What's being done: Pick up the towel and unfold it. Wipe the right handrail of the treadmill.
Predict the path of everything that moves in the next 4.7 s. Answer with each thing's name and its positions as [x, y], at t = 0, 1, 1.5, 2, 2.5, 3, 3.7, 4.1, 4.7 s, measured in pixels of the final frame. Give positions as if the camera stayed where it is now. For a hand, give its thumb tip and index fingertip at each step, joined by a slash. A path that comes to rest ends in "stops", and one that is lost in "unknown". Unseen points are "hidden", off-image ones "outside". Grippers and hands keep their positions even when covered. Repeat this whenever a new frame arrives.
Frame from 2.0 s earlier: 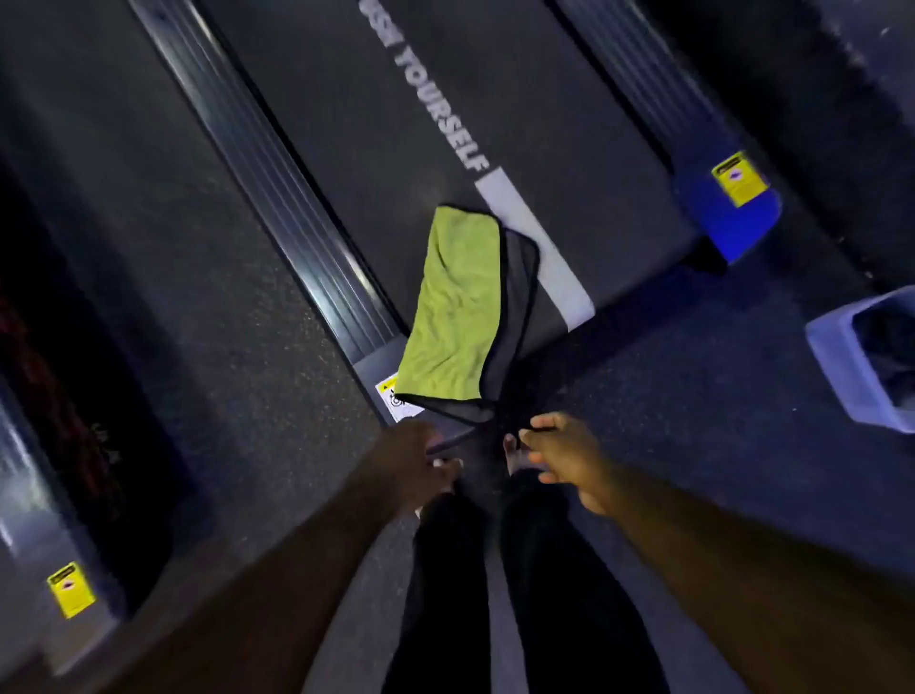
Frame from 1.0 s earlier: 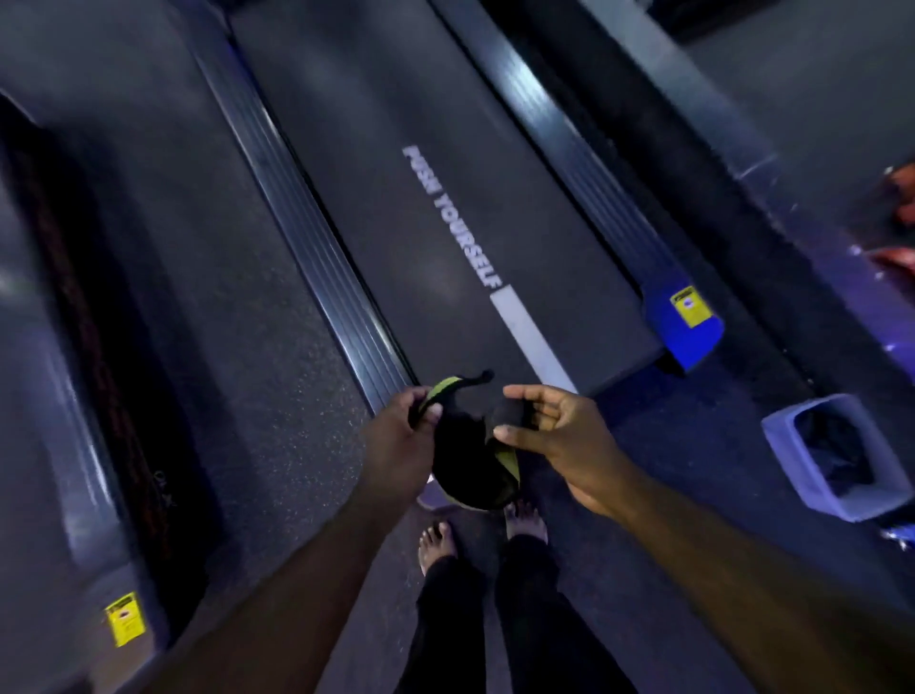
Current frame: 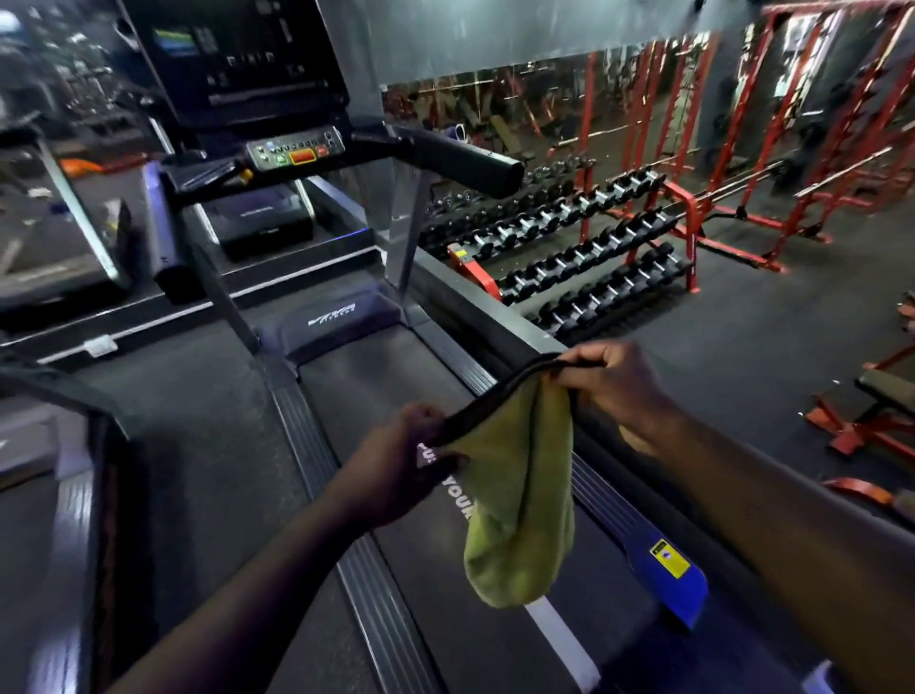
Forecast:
green and gray towel: [518, 479] [468, 292] [373, 114] [411, 97] [393, 69] [367, 96] [412, 117] [429, 134] [438, 142]
left hand: [466, 466]/[451, 444] [433, 254]/[437, 252] [312, 33]/[305, 34] outside/[351, 10] outside/[388, 11] [340, 32]/[345, 39] [408, 85]/[415, 100] [400, 118]/[404, 115] [391, 123]/[403, 117]
right hand: [549, 381]/[550, 373] [492, 222]/[486, 239] [401, 62]/[392, 36] [434, 19]/[434, 10] [411, 15]/[398, 16] [364, 60]/[370, 81] [401, 95]/[413, 78] [413, 120]/[430, 114] [421, 128]/[434, 122]

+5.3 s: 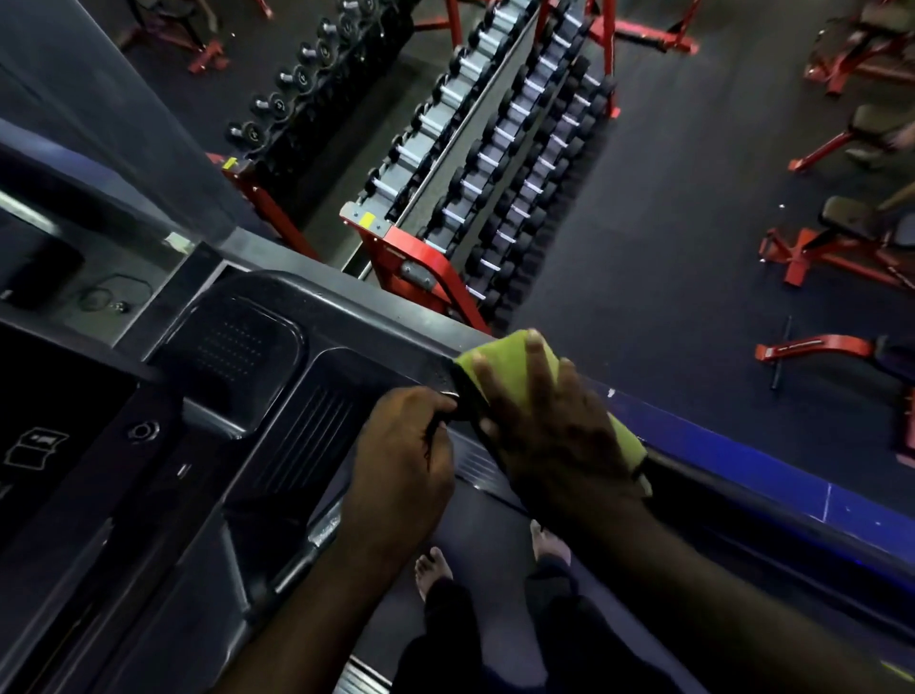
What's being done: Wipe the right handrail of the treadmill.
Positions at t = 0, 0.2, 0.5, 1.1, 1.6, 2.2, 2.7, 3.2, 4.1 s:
green and gray towel: [532, 389] [518, 365] [579, 405] [568, 392] [631, 424] [684, 447] [729, 472] [784, 506] [897, 574]
left hand: [436, 431]/[450, 405] [459, 457]/[472, 419] [463, 479]/[481, 429] [465, 494]/[471, 457] [507, 430]/[504, 397] [574, 402]/[550, 416] [591, 398]/[535, 419] [602, 407]/[546, 418] [767, 475]/[699, 470]
right hand: [501, 426]/[495, 364] [496, 379]/[493, 347] [554, 436]/[557, 386] [529, 410]/[540, 374] [531, 444]/[566, 393] [664, 504]/[661, 439] [691, 530]/[700, 467] [738, 484]/[740, 474] [906, 581]/[884, 539]

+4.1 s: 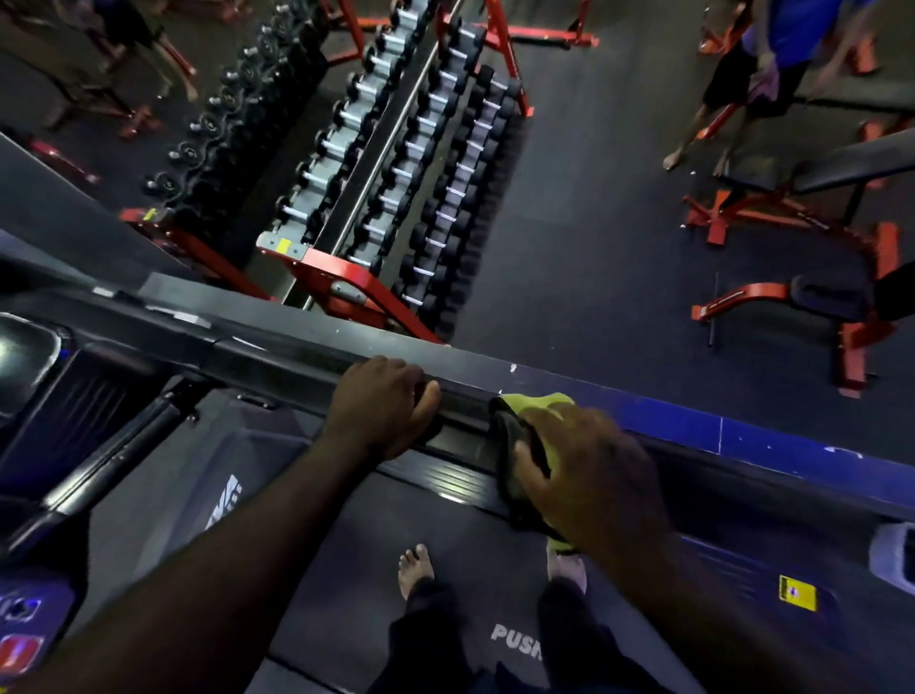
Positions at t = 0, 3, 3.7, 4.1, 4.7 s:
green and gray towel: [532, 444] hidden hidden [545, 440] [313, 438]
left hand: [436, 382]/[412, 394] [348, 409]/[279, 379] [348, 410]/[274, 379] [406, 447]/[356, 442] [394, 495]/[397, 493]

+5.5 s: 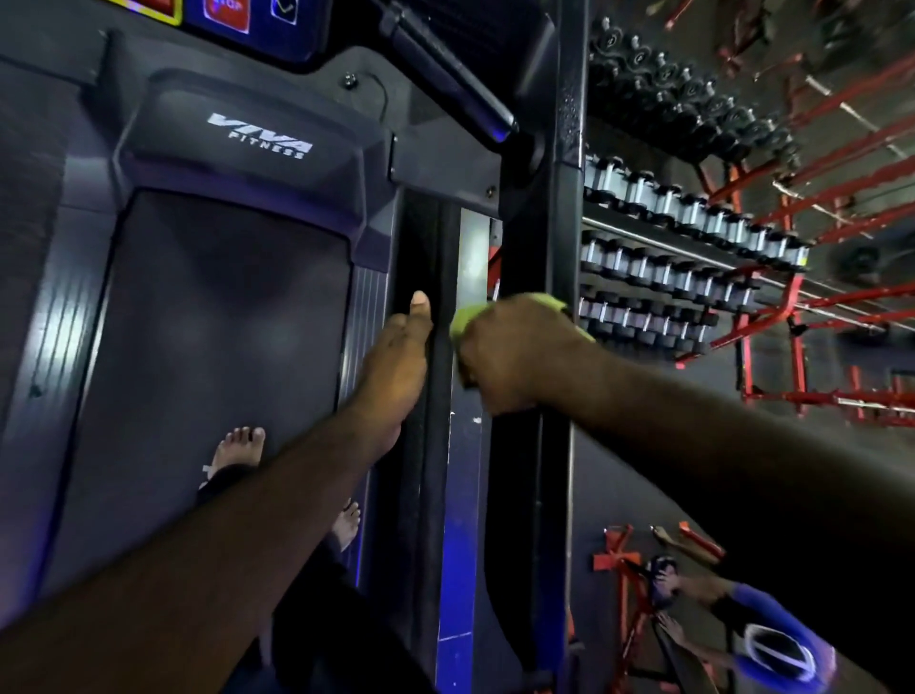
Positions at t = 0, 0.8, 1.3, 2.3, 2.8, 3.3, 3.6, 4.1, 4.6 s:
green and gray towel: [500, 322] [468, 415] [516, 602] hidden hidden [536, 574] [565, 577] [566, 302] [587, 257]
left hand: [417, 290]/[440, 327] [437, 332]/[450, 368] [524, 431]/[514, 451] [565, 436]/[518, 407] [561, 435]/[510, 406] [571, 436]/[533, 410] [581, 389]/[531, 370] [566, 231]/[553, 229] [553, 225]/[544, 217]
right hand: [489, 394]/[492, 376] [492, 443]/[496, 423] [513, 684]/[487, 662] unknown

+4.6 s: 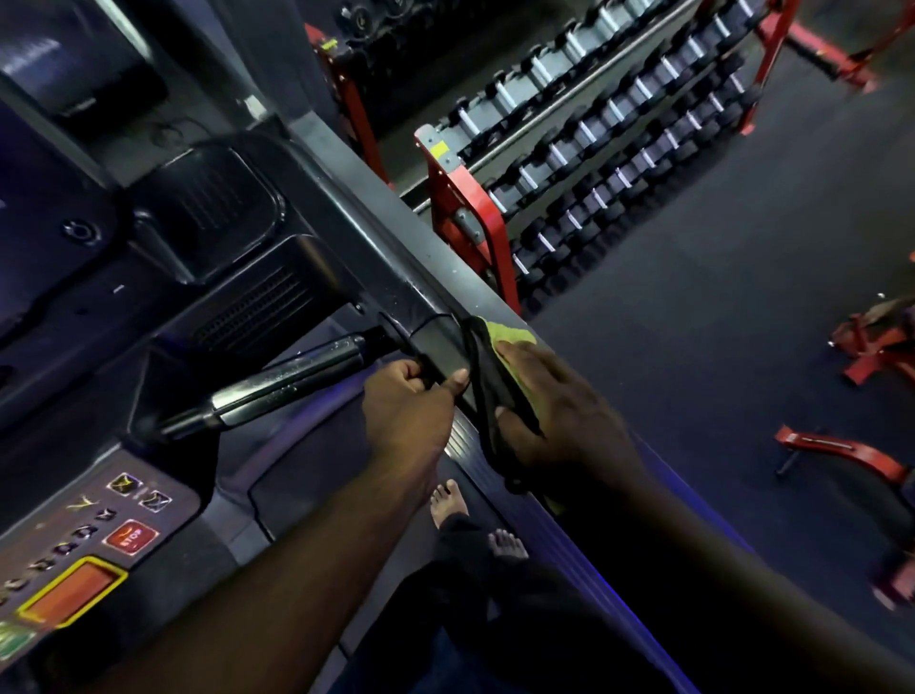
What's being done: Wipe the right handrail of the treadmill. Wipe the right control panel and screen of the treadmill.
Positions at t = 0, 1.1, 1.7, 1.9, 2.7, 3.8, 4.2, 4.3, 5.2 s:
green and gray towel: [508, 389] [305, 183] [250, 139] [304, 202] [344, 203] [334, 211] [244, 128] [207, 154] [191, 151]
left hand: [462, 373]/[449, 375] [252, 391]/[201, 301] [261, 390]/[209, 297] [256, 387]/[202, 293] [259, 391]/[210, 297] [248, 395]/[209, 309] [240, 377]/[209, 318] [237, 375]/[206, 320] [229, 365]/[196, 315]
right hand: [501, 408]/[497, 335] [280, 216]/[277, 164] [231, 154]/[221, 126] [295, 231]/[280, 186] [317, 158]/[330, 165] [313, 246]/[307, 180] [254, 170]/[231, 126] [234, 203]/[199, 165] [164, 170]/[154, 147]

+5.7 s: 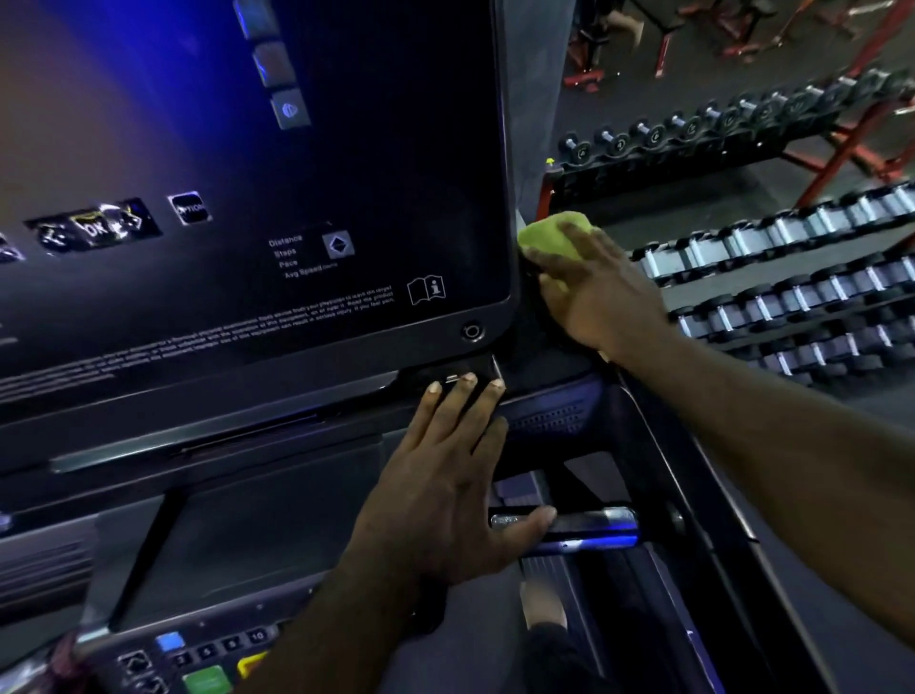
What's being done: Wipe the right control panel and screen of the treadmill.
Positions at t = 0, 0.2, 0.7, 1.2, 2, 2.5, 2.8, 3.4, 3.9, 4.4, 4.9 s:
green and gray towel: [555, 246] [552, 275] [549, 268] [537, 266] [654, 354] [693, 379] [628, 291] [630, 294] [633, 391] [488, 439] [499, 473]
left hand: [543, 513]/[499, 426] [548, 513]/[498, 425] [546, 504]/[511, 417] [542, 502]/[504, 422] [557, 518]/[517, 429] [565, 523]/[522, 425] [563, 523]/[520, 428] [559, 516]/[517, 434] [484, 493]/[451, 425] [500, 559]/[432, 424] [508, 566]/[434, 405]
right hand: [542, 273]/[529, 245] [505, 320]/[497, 278] [502, 322]/[492, 275] [489, 318]/[475, 269] [635, 347]/[653, 325] [617, 371]/[659, 331] [597, 285]/[612, 266] [602, 303]/[623, 276] [652, 472]/[598, 429] [511, 458]/[474, 427] [504, 469]/[481, 467]

